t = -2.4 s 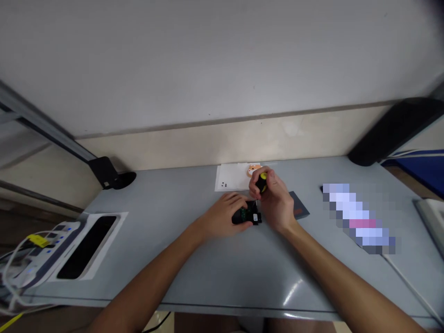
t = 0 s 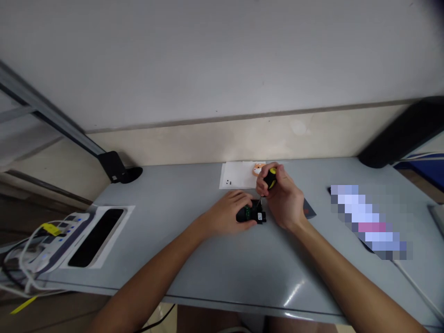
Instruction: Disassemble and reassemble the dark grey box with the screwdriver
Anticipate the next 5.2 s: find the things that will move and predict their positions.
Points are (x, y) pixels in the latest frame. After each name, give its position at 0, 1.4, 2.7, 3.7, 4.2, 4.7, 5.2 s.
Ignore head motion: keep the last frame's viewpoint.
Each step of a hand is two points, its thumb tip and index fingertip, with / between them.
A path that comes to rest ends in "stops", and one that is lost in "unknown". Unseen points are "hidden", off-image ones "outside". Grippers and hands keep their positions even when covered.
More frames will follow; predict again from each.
black and yellow screwdriver: (268, 184) (292, 171) (245, 181) (239, 179) (245, 182) stops
left hand: (256, 223)/(252, 213) (247, 183)/(246, 186) (233, 198)/(235, 205) stops
right hand: (278, 160)/(265, 178) (318, 143)/(303, 162) (249, 159)/(246, 174) (244, 159)/(236, 166) (248, 158)/(249, 167) (253, 155)/(246, 164) (257, 153)/(244, 166)

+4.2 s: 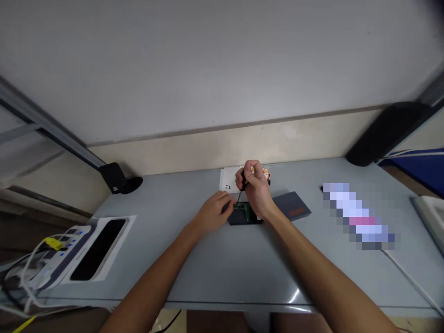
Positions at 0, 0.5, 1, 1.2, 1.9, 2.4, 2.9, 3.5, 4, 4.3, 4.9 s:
right hand: (245, 162)/(246, 171) (249, 160)/(243, 168) (252, 158)/(241, 170) (245, 162)/(243, 169) (248, 159)/(246, 170) (255, 154)/(246, 169) (248, 160)/(242, 169) (239, 172)/(237, 175) (243, 185)/(237, 184) (241, 185)/(235, 185) (247, 170)/(238, 164)

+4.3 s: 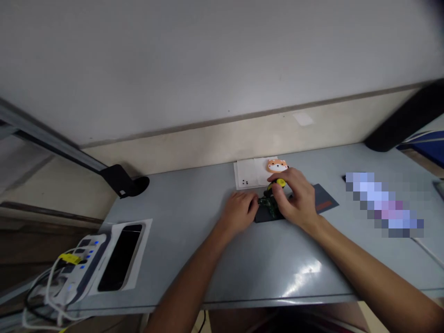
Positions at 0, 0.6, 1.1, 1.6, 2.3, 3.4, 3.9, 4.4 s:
black and yellow screwdriver: (271, 191) (273, 183) (279, 184) (281, 185) (280, 182) stops
right hand: (272, 184)/(266, 185) (281, 169)/(266, 160) (289, 164)/(271, 166) (288, 162)/(277, 171) (286, 160)/(277, 171) (285, 161)/(276, 169) (290, 158)/(270, 170) (287, 161)/(269, 171)

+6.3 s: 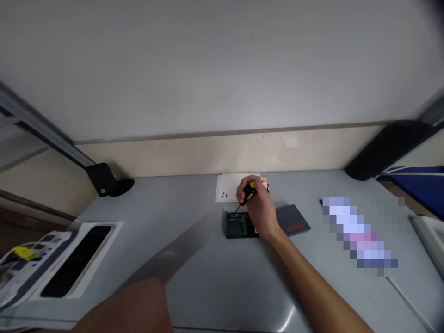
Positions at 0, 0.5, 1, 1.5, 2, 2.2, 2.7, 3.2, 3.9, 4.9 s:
black and yellow screwdriver: (247, 195) (245, 196) (242, 199) (244, 195) (242, 196) (243, 193) (245, 196) (241, 194) (235, 195) (244, 191)
right hand: (256, 174)/(244, 188) (253, 175)/(242, 190) (248, 178)/(245, 191) (254, 174)/(240, 184) (249, 175)/(244, 189) (250, 173)/(240, 182) (253, 174)/(247, 185) (248, 174)/(238, 178) (238, 174)/(232, 187) (257, 167)/(243, 178)

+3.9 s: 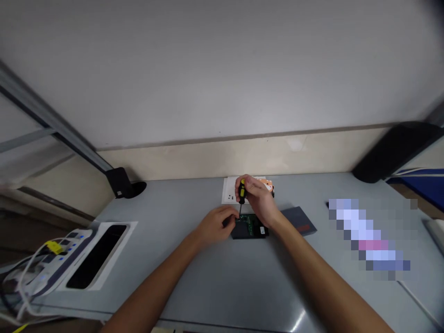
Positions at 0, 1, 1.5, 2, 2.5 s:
black and yellow screwdriver: (241, 196) (250, 193) (250, 193) stops
right hand: (244, 176)/(238, 188) (262, 169)/(248, 180) (260, 168)/(250, 183) (249, 177)/(255, 181) (251, 177)/(253, 182)

